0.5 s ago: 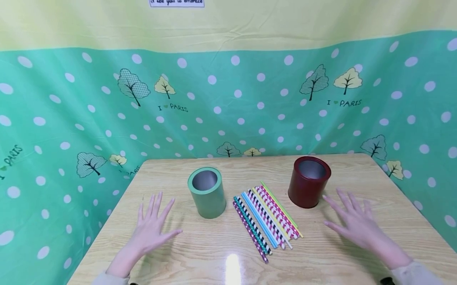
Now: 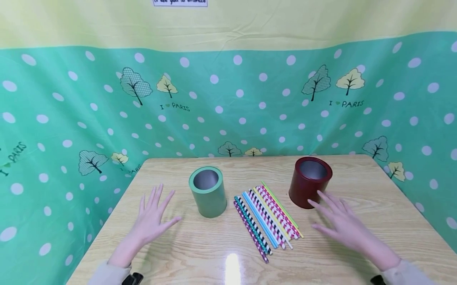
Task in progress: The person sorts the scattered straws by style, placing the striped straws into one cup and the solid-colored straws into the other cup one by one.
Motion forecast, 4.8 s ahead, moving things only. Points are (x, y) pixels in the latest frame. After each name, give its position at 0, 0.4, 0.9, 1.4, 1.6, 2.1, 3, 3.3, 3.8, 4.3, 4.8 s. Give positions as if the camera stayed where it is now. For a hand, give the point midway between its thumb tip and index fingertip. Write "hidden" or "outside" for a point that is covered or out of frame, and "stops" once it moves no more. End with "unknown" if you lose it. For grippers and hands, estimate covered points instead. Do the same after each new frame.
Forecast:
solid green straw: (280, 205) (280, 205) (280, 205) (280, 205) (280, 205) (280, 205) (281, 205) (280, 205) (280, 199) (270, 188) (256, 176)
left hand: (173, 205) (175, 196) (180, 187) (186, 183) stops
right hand: (310, 214) (297, 211) (286, 208) (281, 206) (279, 206) (277, 206) (276, 207) (276, 206) (277, 198) (268, 189) (256, 183)

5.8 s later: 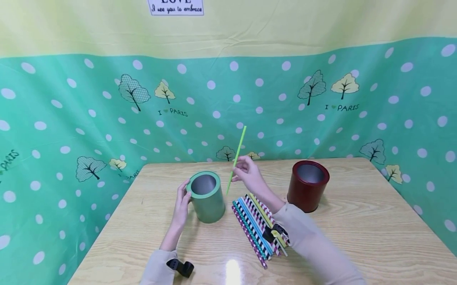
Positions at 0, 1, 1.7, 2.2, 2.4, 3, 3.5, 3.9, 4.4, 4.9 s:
solid green straw: (236, 160) (213, 189) stops
right hand: (231, 166) (220, 167) (242, 190) (255, 194) (259, 196) (266, 201) (269, 205) (271, 207) (270, 209) (269, 210)

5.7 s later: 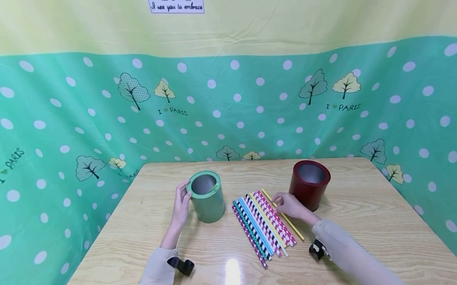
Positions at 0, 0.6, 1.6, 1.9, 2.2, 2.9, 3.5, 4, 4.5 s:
solid yellow straw: (282, 215) (277, 207) (259, 187) (255, 181) (253, 171) (244, 158) (231, 163) (212, 186) (212, 186)
right hand: (272, 207) (269, 197) (256, 184) (253, 178) (250, 172) (240, 160) (227, 163) (228, 171) (241, 184)

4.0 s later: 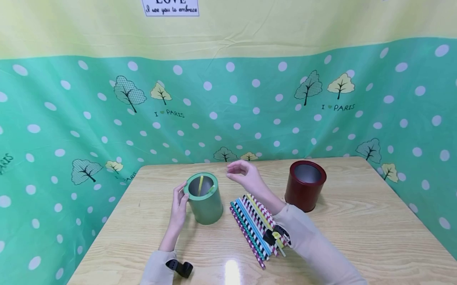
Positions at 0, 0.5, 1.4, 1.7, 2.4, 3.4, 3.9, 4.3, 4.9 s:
right hand: (225, 172) (238, 185) (251, 197) (252, 203) (253, 211) (255, 215) (256, 217) stops

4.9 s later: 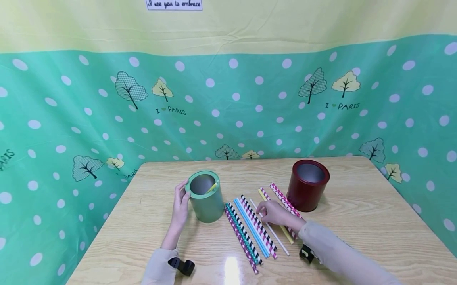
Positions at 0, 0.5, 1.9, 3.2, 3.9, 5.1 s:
solid white straw: (269, 226) (270, 225) (261, 211) (245, 180) (236, 172) (212, 188)
right hand: (257, 218) (257, 217) (253, 199) (247, 172) (237, 169) (223, 179)

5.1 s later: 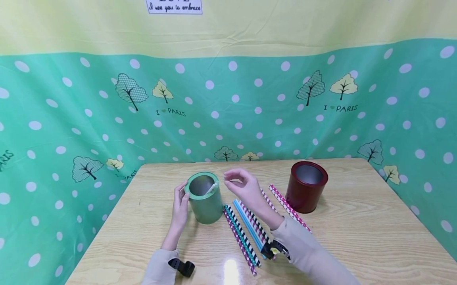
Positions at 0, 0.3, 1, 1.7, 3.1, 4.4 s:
right hand: (222, 180) (228, 185) (237, 202) (240, 212) (244, 221) (244, 225)

